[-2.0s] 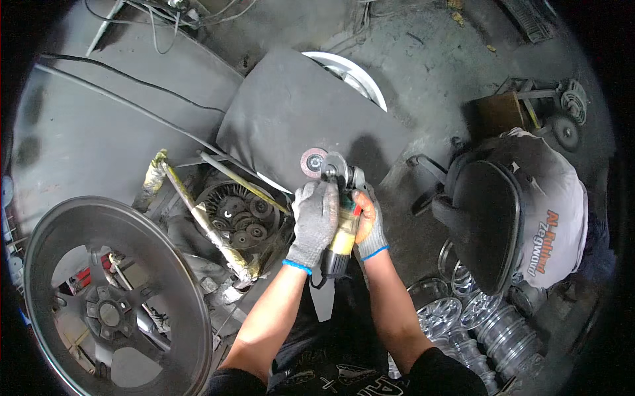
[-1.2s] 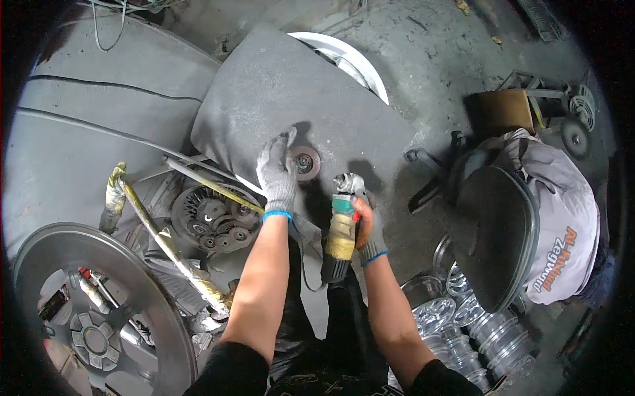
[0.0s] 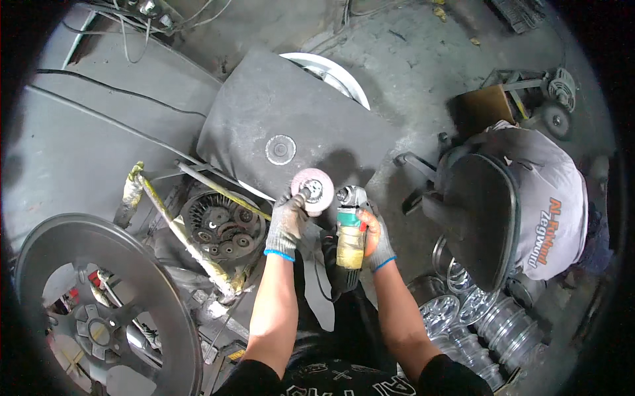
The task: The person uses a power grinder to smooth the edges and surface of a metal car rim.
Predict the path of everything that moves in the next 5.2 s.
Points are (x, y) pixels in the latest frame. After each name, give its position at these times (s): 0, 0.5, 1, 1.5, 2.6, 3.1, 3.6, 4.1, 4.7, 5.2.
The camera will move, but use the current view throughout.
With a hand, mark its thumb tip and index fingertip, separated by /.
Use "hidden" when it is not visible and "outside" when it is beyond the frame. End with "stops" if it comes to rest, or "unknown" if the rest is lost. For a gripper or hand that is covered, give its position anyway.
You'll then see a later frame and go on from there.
angle grinder with yellow-taped body: (350, 236) (362, 290) (354, 313) (346, 324) (354, 342) (356, 345) (373, 357) (332, 392) outside outside
pink flap disc with green backing: (312, 190) (332, 251) (359, 313) (354, 342) (361, 390) outside outside outside outside outside
left hand: (307, 190)/(306, 182) (319, 242)/(315, 222) (341, 293)/(334, 249) (346, 324)/(301, 267) (297, 371)/(342, 357) (294, 379)/(334, 373) outside/(396, 394) outside outside outside
right hand: (361, 211)/(347, 212) (386, 256)/(349, 251) (393, 267)/(325, 254) (386, 274)/(333, 257) (389, 299)/(334, 289) (387, 306)/(337, 297) (412, 330)/(386, 308) outside/(367, 370) outside outside

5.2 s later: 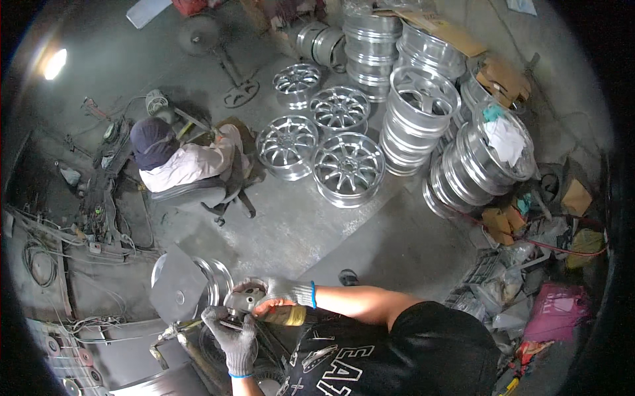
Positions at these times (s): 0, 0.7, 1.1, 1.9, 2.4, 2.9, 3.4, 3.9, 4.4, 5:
angle grinder with yellow-taped body: (273, 312) (301, 301) (296, 307) (295, 314) (294, 313) (295, 311) (293, 313) (297, 312) (277, 291) (206, 354)
pink flap disc with green backing: (230, 324) (252, 300) (253, 313) (247, 320) (253, 319) (256, 320) (253, 322) (255, 320) (241, 273) (175, 362)
left hand: (247, 319)/(224, 310) (251, 293)/(246, 287) (251, 306)/(241, 301) (245, 317)/(229, 313) (276, 319)/(239, 305) (255, 312)/(251, 316) (256, 314)/(239, 314) (263, 312)/(249, 314) (314, 313)/(297, 301) (248, 356)/(232, 349)
right hand: (258, 310)/(236, 292) (277, 290)/(268, 279) (269, 279)/(262, 302) (272, 317)/(259, 297) (268, 309)/(259, 302) (272, 310)/(263, 292) (270, 311)/(260, 299) (274, 310)/(267, 299) (265, 271)/(259, 274) (193, 357)/(178, 340)

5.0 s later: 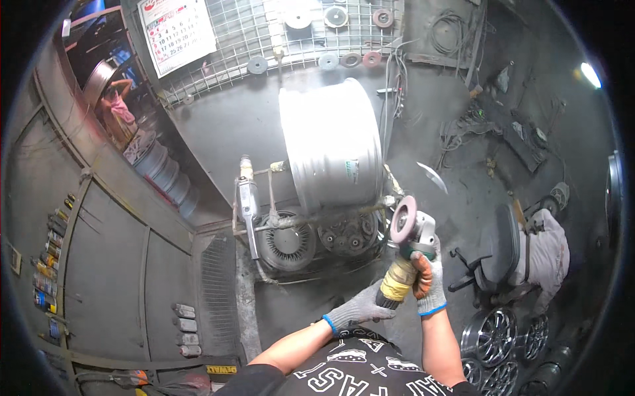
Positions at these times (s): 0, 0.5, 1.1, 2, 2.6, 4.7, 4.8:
angle grinder with yellow-taped body: (406, 265) (386, 195) (365, 143) (371, 128) (351, 116) (350, 99) (351, 102)
pink flap disc with green backing: (403, 219) (369, 162) (330, 108) (345, 94) (316, 108) (314, 112) (315, 114)
left hand: (395, 314)/(397, 290) (376, 260)/(390, 235) (392, 197)/(381, 178) (388, 190)/(387, 174) (380, 150)/(381, 137) (394, 110)/(396, 95) (394, 109)/(397, 96)
right hand: (413, 256)/(425, 235) (387, 223)/(368, 194) (374, 159)/(354, 147) (366, 143)/(360, 128) (342, 128)/(349, 111) (360, 104)/(341, 85) (361, 104)/(341, 86)

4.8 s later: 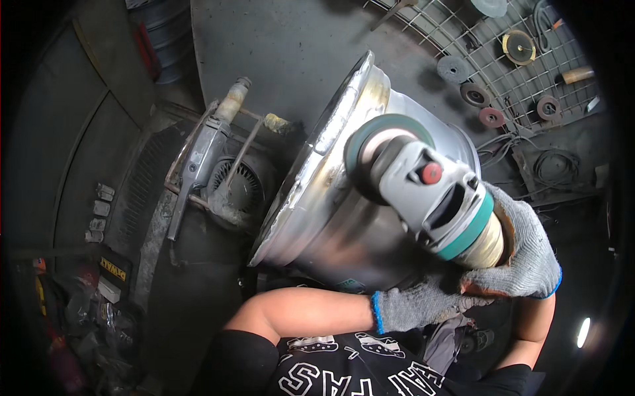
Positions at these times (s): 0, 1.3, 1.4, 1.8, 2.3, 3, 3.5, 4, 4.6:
angle grinder with yellow-taped body: (454, 215) (490, 176) (496, 172) (466, 174) (449, 184) (442, 191) (451, 198) (457, 197) (457, 205)
pink flap disc with green backing: (388, 157) (422, 128) (428, 126) (399, 147) (381, 155) (366, 155) (377, 158) (382, 160) (383, 170)
left hand: (476, 305)/(494, 265) (468, 235)/(511, 269) (476, 232)/(499, 257) (485, 250)/(505, 228) (481, 245)/(495, 217) (484, 257)/(495, 224) (481, 264)/(501, 235) (483, 265)/(501, 228) (489, 269)/(502, 245)
right hand: (465, 294)/(473, 185) (496, 254)/(498, 166) (502, 250)/(499, 167) (495, 239)/(487, 158) (485, 254)/(470, 166) (486, 271)/(470, 167) (486, 277)/(472, 174) (482, 275)/(475, 170) (486, 267)/(480, 176)

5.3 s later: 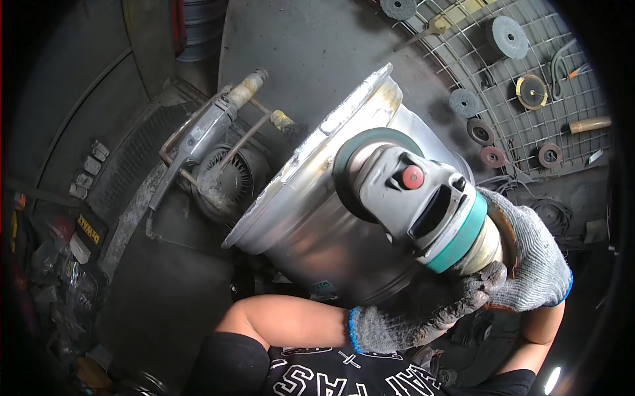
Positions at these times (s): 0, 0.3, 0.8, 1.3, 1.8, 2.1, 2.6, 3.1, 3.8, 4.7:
angle grinder with yellow-taped body: (449, 224) (447, 225) (459, 190) (462, 169) (463, 210) (464, 218) (465, 182) (470, 203) (498, 174) (472, 188)
pink flap disc with green backing: (376, 173) (374, 174) (379, 148) (387, 136) (389, 164) (391, 168) (383, 143) (392, 158) (443, 112) (397, 144)
left hand: (459, 279)/(487, 255) (458, 271)/(490, 263) (486, 268)/(500, 243) (489, 258)/(502, 225) (487, 285)/(512, 252) (486, 287)/(509, 259) (485, 278)/(505, 245) (495, 270)/(509, 233) (511, 243)/(524, 221) (491, 266)/(516, 240)
right hand: (476, 291)/(483, 193) (474, 288)/(474, 193) (482, 260)/(483, 171) (487, 247)/(491, 157) (490, 272)/(488, 176) (489, 275)/(487, 178) (487, 254)/(485, 161) (494, 262)/(491, 165) (499, 256)/(517, 166) (486, 273)/(515, 196)

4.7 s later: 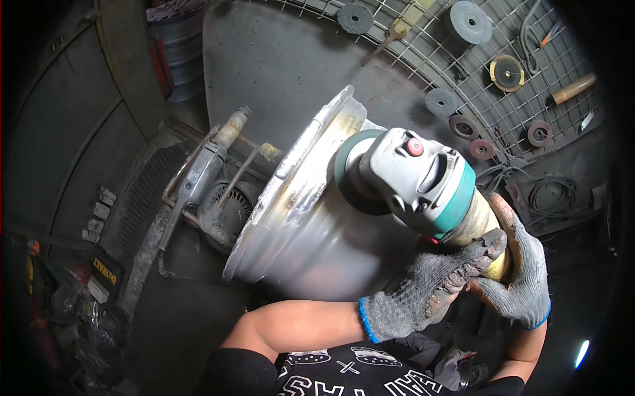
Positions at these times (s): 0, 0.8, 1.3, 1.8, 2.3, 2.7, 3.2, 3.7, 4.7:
angle grinder with yellow-taped body: (449, 201) (441, 180) (441, 162) (442, 159) (441, 160) (454, 160) (447, 151) (442, 164) (440, 166)
pink flap disc with green backing: (368, 170) (353, 158) (356, 148) (358, 147) (358, 150) (377, 143) (374, 141) (363, 156) (356, 154)
left hand: (478, 275)/(500, 247) (467, 252)/(496, 221) (472, 236)/(500, 202) (472, 222)/(488, 183) (475, 217)/(496, 188) (505, 211)/(491, 172) (471, 220)/(497, 170) (502, 201)/(490, 170) (464, 227)/(497, 201)
right hand: (471, 283)/(497, 200) (479, 262)/(489, 179) (483, 250)/(489, 164) (487, 242)/(493, 160) (488, 242)/(489, 158) (489, 241)/(499, 161) (486, 238)/(490, 156) (486, 239)/(490, 156) (484, 242)/(490, 163)

